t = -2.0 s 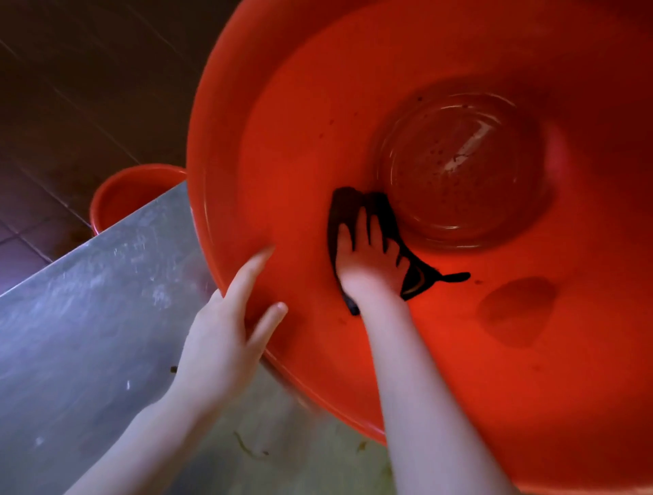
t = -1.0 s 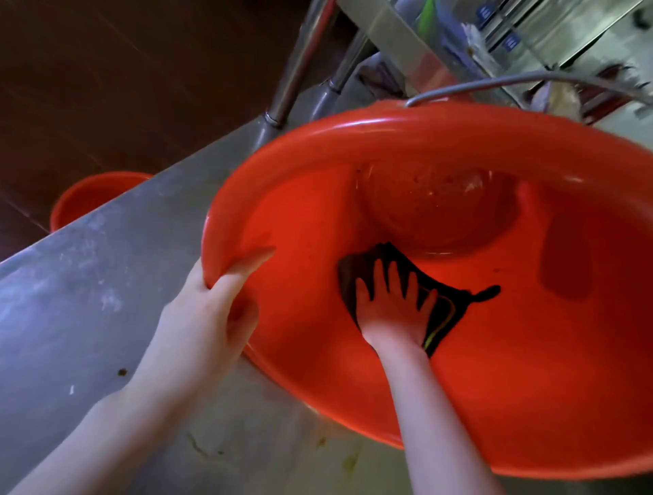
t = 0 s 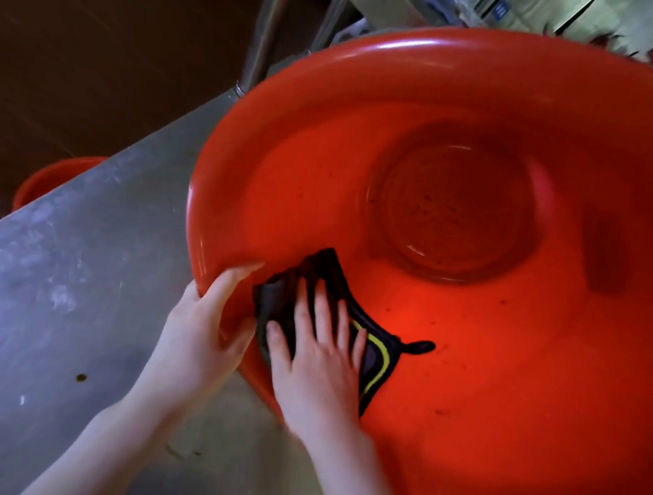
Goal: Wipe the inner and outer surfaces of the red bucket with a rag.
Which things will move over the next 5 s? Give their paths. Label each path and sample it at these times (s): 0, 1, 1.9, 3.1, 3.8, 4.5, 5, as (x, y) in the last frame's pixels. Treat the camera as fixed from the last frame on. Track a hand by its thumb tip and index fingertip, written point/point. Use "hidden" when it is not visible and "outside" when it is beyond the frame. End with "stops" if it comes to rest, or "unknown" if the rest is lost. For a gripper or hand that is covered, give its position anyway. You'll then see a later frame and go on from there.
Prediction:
red plastic bucket with wire handle: (444, 255) (441, 249) (444, 242) (427, 234) (411, 237) (480, 224) (526, 175)
dark grey and yellow rag: (324, 329) (371, 277) (319, 322) (380, 266) (344, 257) (302, 265) (349, 217)
left hand: (250, 323)/(263, 263) (263, 320)/(282, 266) (243, 320)/(259, 279) (211, 271)/(223, 197) (232, 319)/(226, 263) (191, 269)/(229, 150) outside
right hand: (269, 329)/(302, 280) (338, 249)/(366, 239) (268, 315)/(303, 273) (328, 254)/(351, 230) (301, 239)/(329, 215) (260, 239)/(295, 197) (385, 210)/(403, 144)

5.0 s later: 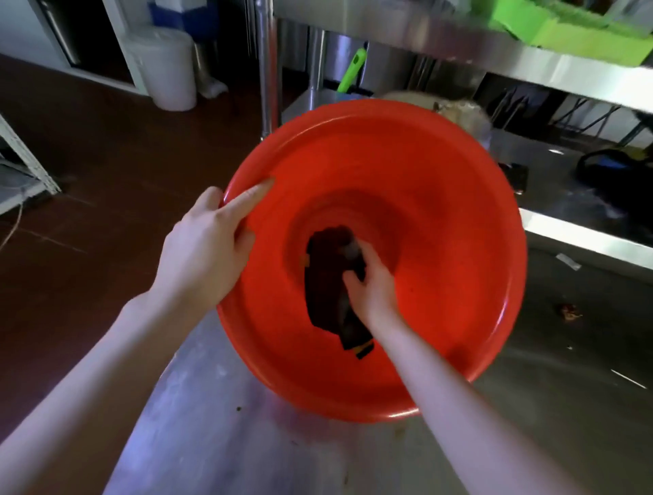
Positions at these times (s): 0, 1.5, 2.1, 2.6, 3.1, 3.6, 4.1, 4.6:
red plastic bucket with wire handle: (373, 257) (355, 226) (355, 229) (358, 229) (367, 237) (377, 235) (379, 247) (395, 251)
dark grey and yellow rag: (335, 286) (313, 212) (334, 275) (287, 275) (379, 261) (296, 279) (360, 288) (381, 268)
left hand: (247, 228)/(267, 174) (241, 184)/(269, 142) (235, 186)/(264, 145) (231, 204)/(257, 156) (246, 225)/(262, 177) (254, 219)/(278, 166) (255, 238)/(275, 188) (271, 248)/(293, 197)
right hand: (351, 276)/(348, 241) (298, 240)/(293, 199) (328, 287)/(325, 279) (280, 277)/(277, 267) (363, 253)/(368, 221) (280, 266)/(275, 276) (338, 296)/(343, 283) (366, 288)/(369, 276)

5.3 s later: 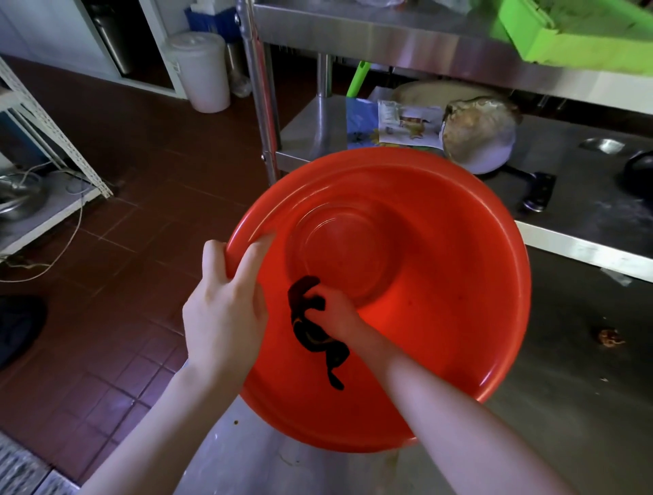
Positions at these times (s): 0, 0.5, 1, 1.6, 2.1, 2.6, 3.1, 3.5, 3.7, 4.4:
red plastic bucket with wire handle: (373, 294) (363, 284) (364, 277) (365, 281) (364, 281) (364, 286) (366, 279) (364, 279) (365, 282) (347, 272)
dark grey and yellow rag: (314, 322) (351, 232) (327, 281) (354, 225) (365, 302) (326, 316) (394, 255) (374, 300) (364, 288) (329, 297)
left hand: (242, 286)/(264, 235) (232, 274)/(250, 226) (227, 274)/(246, 226) (231, 275)/(248, 226) (237, 280)/(254, 229) (232, 297)/(246, 246) (239, 293)/(253, 242) (238, 293)/(250, 241) (239, 291)/(251, 241) (221, 290)/(228, 237)
right hand: (308, 313)/(306, 297) (323, 236)/(345, 207) (320, 314)/(305, 308) (341, 240)/(330, 214) (355, 312)/(352, 285) (324, 320)/(312, 309) (374, 265)/(373, 253) (355, 315)/(356, 302) (354, 291)/(344, 270) (314, 307)/(309, 306)

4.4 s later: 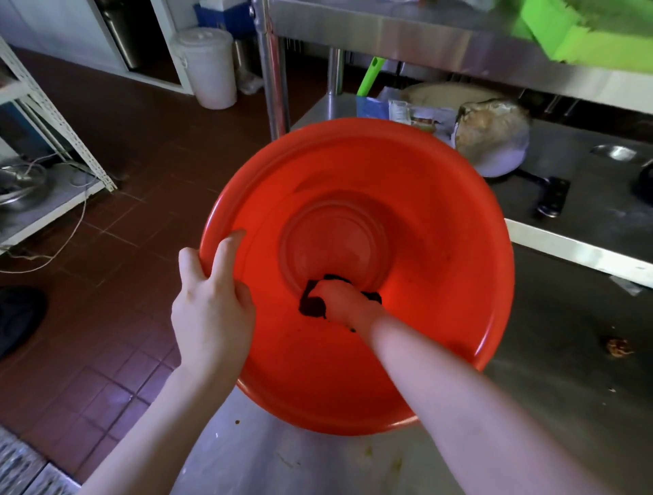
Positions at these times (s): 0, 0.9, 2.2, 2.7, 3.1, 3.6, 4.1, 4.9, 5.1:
red plastic bucket with wire handle: (357, 272) (307, 308) (312, 356) (317, 347) (290, 349) (298, 368) (300, 382) (323, 342) (312, 355)
dark grey and yellow rag: (335, 298) (443, 290) (335, 336) (304, 324) (399, 329) (441, 356) (294, 372) (303, 322) (430, 336)
left hand: (229, 286)/(238, 233) (297, 321)/(290, 287) (221, 259)/(216, 215) (218, 256)/(221, 217) (213, 263)/(215, 223) (195, 310)/(197, 257) (213, 230)/(196, 189) (215, 270)/(229, 226) (213, 301)/(226, 250)
right hand: (320, 307)/(315, 306) (466, 290)/(481, 231) (269, 314)/(296, 262) (227, 306)/(244, 256) (347, 277)/(366, 246) (434, 301)/(443, 274) (207, 370)/(219, 299) (236, 308)/(244, 256) (400, 289)/(441, 262)

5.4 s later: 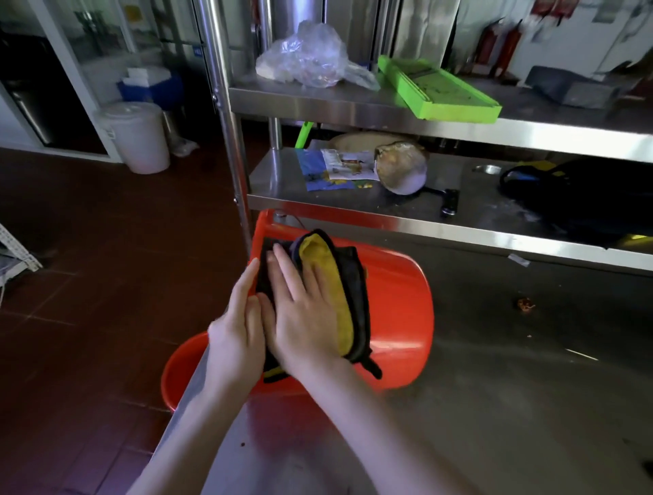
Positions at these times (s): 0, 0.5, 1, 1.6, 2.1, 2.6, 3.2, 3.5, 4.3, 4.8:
red plastic bucket with wire handle: (335, 311) (328, 317) (337, 329) (330, 339) (331, 325) (322, 331) (325, 345) (321, 350) (325, 348) (333, 346)
dark grey and yellow rag: (314, 304) (387, 306) (415, 316) (316, 346) (407, 307) (399, 318) (309, 335) (396, 322) (367, 310) (406, 323)
left hand: (251, 297)/(258, 260) (257, 321)/(264, 281) (250, 347)/(261, 306) (274, 225)/(254, 200) (266, 253)/(273, 225) (251, 284)/(260, 254) (291, 247)/(261, 226) (267, 241)/(245, 236) (232, 259)/(241, 250) (222, 319)/(237, 294)
right hand: (265, 289)/(277, 257) (360, 275)/(375, 256) (399, 274)/(408, 260) (262, 348)/(268, 299) (389, 274)/(401, 256) (379, 276)/(392, 260) (256, 324)/(263, 287) (370, 286)/(379, 268) (325, 276)/(335, 255) (380, 275)/(388, 261)

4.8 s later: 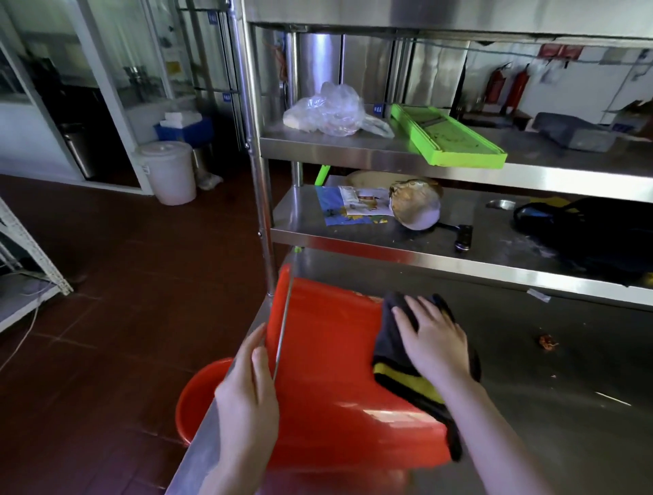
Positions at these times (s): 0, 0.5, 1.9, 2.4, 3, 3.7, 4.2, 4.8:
red plastic bucket with wire handle: (352, 378) (351, 377) (335, 364) (344, 370) (334, 374) (329, 336) (322, 341) (312, 356)
dark grey and yellow rag: (423, 357) (330, 360) (371, 334) (413, 334) (406, 338) (322, 364) (296, 342) (288, 333)
left hand: (251, 347)/(264, 323) (289, 315)/(265, 285) (280, 322)/(277, 287) (273, 364)/(259, 298) (246, 396)/(249, 324) (255, 312)/(248, 272) (245, 335)/(246, 291) (226, 375)/(229, 334)
right hand: (397, 309)/(405, 295) (278, 342)/(286, 299) (324, 315)/(329, 287) (380, 293)/(383, 280) (372, 294)/(376, 286) (298, 369)/(301, 329) (248, 335)/(252, 300) (245, 313)/(257, 283)

